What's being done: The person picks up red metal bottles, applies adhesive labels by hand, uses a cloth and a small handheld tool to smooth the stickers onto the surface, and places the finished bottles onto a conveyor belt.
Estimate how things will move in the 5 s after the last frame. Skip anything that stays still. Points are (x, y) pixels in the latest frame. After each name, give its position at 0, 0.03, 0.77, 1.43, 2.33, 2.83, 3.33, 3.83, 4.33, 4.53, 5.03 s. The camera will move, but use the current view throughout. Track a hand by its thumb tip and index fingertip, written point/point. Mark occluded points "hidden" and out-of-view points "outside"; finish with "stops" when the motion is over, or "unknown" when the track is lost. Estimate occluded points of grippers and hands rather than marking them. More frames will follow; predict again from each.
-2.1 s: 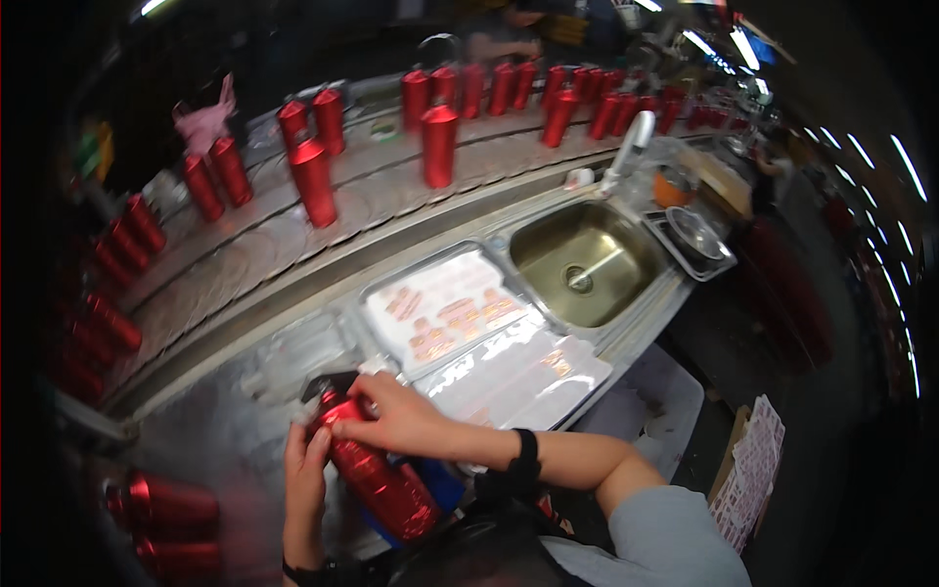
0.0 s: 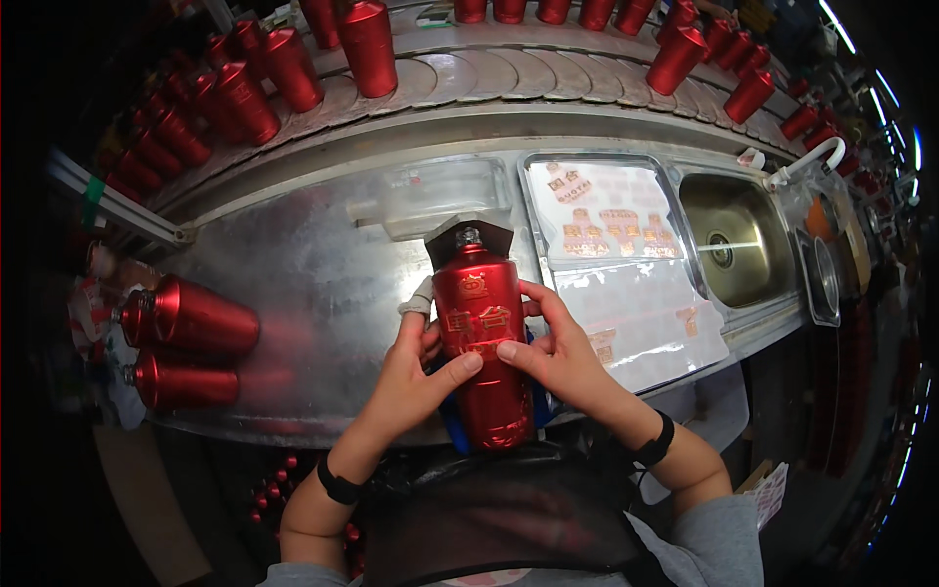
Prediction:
red metal bottle with gold lettering: (484, 346) (484, 347) (496, 333) (551, 334) (493, 340) (483, 345) (462, 355) stops
left hand: (479, 357)/(436, 284) (479, 359)/(437, 284) (464, 342)/(446, 277) (529, 327)/(503, 280) (460, 343)/(445, 289) (457, 345)/(442, 291) (418, 347)/(424, 303) (431, 355)/(423, 299) (443, 356)/(430, 295) (448, 357)/(434, 296) (447, 324)/(425, 277)
right hand: (500, 347)/(516, 284) (498, 349)/(517, 285) (503, 339)/(523, 275) (569, 322)/(568, 264) (537, 325)/(524, 281) (508, 338)/(511, 284) (478, 359)/(499, 294) (473, 351)/(493, 292) (474, 354)/(496, 291) (471, 353)/(497, 290) (477, 317)/(489, 283)

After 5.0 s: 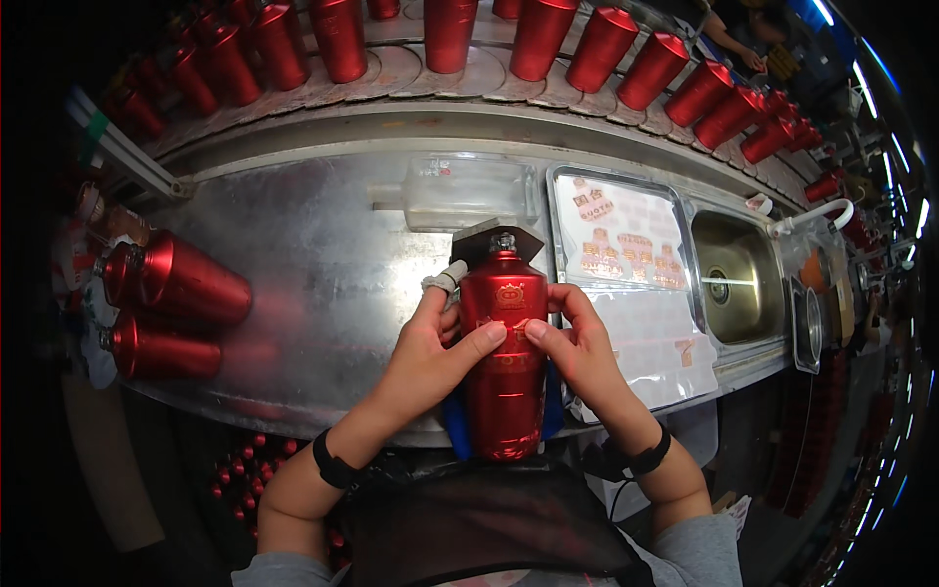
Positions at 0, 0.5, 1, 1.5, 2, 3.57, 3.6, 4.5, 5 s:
small dark blue squeegee: hidden (585, 317) (561, 340) (557, 352) (580, 325) (474, 282) (470, 299) (472, 405) (574, 362)
left hand: (500, 328)/(467, 272) (495, 378)/(463, 296) (487, 373)/(459, 299) (510, 288)/(491, 253) (510, 265)/(503, 239) (445, 396)/(420, 330) (443, 396)/(418, 330) (436, 379)/(442, 349) (477, 359)/(463, 314)
right hand: (527, 324)/(536, 288) (597, 295)/(575, 292) (551, 345)/(573, 300) (519, 288)/(546, 287) (544, 260)/(565, 270) (468, 307)/(465, 283) (468, 302)/(462, 277) (478, 419)/(466, 403) (570, 346)/(594, 335)

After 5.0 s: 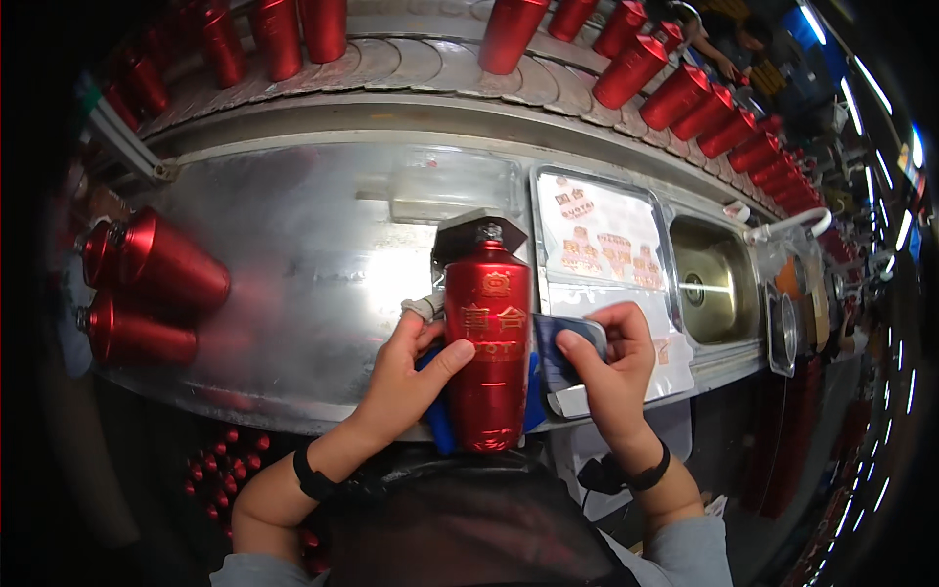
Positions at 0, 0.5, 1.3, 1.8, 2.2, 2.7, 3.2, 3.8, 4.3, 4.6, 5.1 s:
small dark blue squeegee: (568, 349) (587, 320) (575, 380) (543, 401) (546, 407) (570, 400) (550, 386) (454, 434) (566, 280) (601, 283) (675, 372)
left hand: (470, 344)/(454, 300) (495, 340)/(464, 283) (518, 378)/(510, 332) (453, 382)/(450, 327) (466, 410)/(466, 356) (548, 424)/(543, 379) (465, 420)/(458, 370) (402, 419)/(396, 375) (452, 391)/(464, 330) (510, 360)/(518, 297) (480, 326)/(459, 274)
right hand: (564, 333)/(587, 324) (582, 306)/(602, 300) (565, 344)/(572, 340) (518, 352)/(542, 351) (529, 346)/(544, 351) (564, 345)/(557, 359) (540, 381)/(557, 353) (467, 447)/(437, 433) (553, 267)/(573, 250) (592, 280)/(604, 263) (659, 334)/(662, 336)

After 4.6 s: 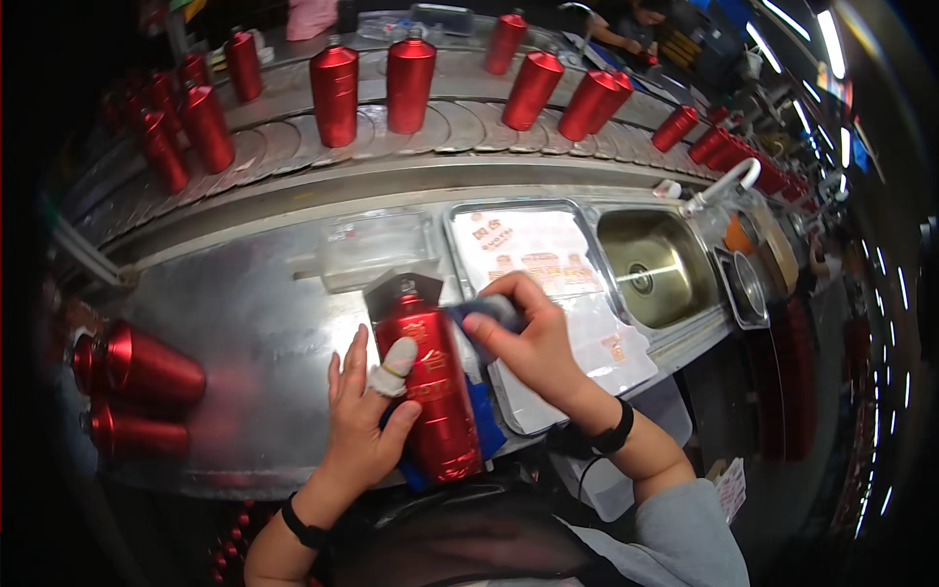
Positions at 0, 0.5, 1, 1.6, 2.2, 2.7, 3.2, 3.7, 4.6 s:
small dark blue squeegee: (483, 321) (614, 371) (562, 353) (546, 341) (520, 478) hidden hidden hidden (477, 438)
small square gold label: (537, 376) (537, 376) (528, 345) (524, 339) (470, 432) (439, 448) (438, 446) (441, 437) (441, 432)
left hand: (420, 406)/(411, 353) (395, 382)/(372, 341) (392, 395)/(370, 354) (371, 412)/(355, 372) (377, 454)/(363, 408) (416, 471)/(386, 422) (424, 448)/(387, 398) (437, 473)/(390, 407) (437, 463)/(381, 396)
right hand: (473, 322)/(483, 302) (587, 341)/(592, 341) (541, 337)/(541, 305) (520, 325)/(517, 314) (480, 446)/(489, 435) (449, 465)/(458, 463) (455, 466)/(466, 464) (465, 456)/(475, 454) (436, 441)/(465, 412)

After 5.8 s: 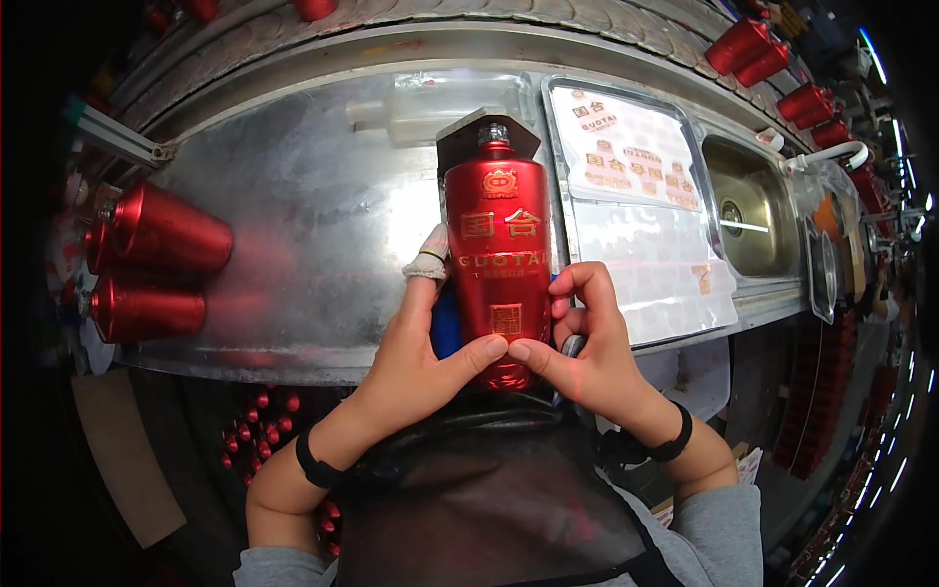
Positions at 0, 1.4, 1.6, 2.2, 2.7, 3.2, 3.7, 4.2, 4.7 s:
small dark blue squeegee: (572, 346) (571, 347) (571, 342) hidden hidden (596, 367) (484, 392) (456, 415) (418, 460)
left hand: (506, 342)/(453, 227) (499, 341)/(446, 234) (499, 333)/(447, 231) (495, 316)/(454, 230) (489, 346)/(447, 250) (467, 370)/(425, 266) (440, 387)/(398, 283) (428, 402)/(386, 303) (395, 417)/(351, 324)
right hand: (514, 350)/(558, 289) (514, 344)/(554, 290) (511, 340)/(554, 287) (510, 322)/(554, 294) (547, 332)/(560, 302) (577, 308)/(575, 297) (483, 386)/(477, 361) (485, 419)/(448, 411) (450, 476)/(419, 467)

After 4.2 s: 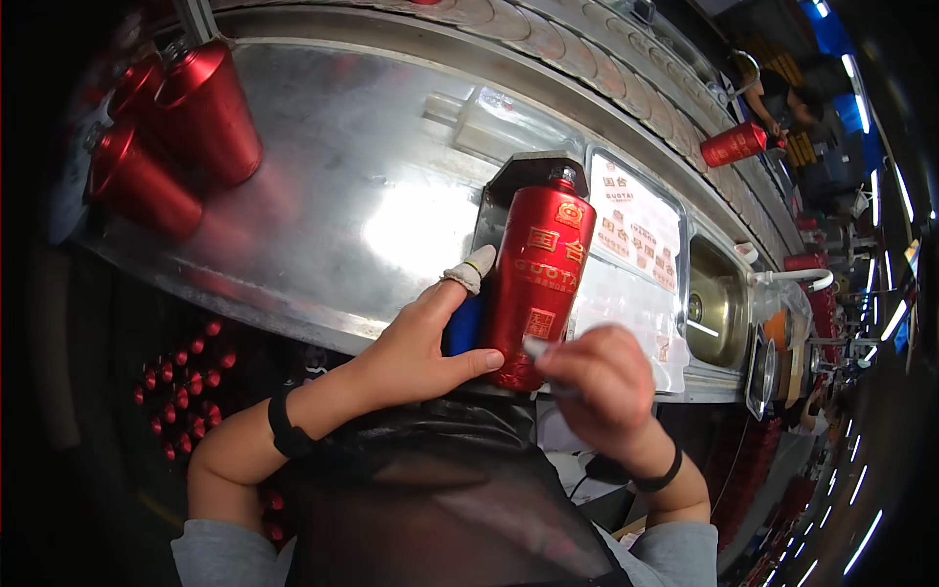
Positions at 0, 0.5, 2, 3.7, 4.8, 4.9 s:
red metal bottle with gold lettering: (538, 282) (551, 264) (551, 264) (551, 264) (551, 264) (563, 246)
small dark blue squeegee: (547, 362) (485, 408) (606, 364) (726, 352) hidden hidden
left hand: (496, 355)/(485, 251) (465, 361)/(453, 255) (547, 369)/(546, 328) (670, 361)/(706, 328) (712, 210)/(694, 209) (703, 194)/(687, 200)
right hand: (562, 374)/(556, 352) (510, 430)/(492, 412) (603, 350)/(618, 342) (726, 353)/(726, 338) (696, 411)/(695, 367) (682, 431)/(719, 366)

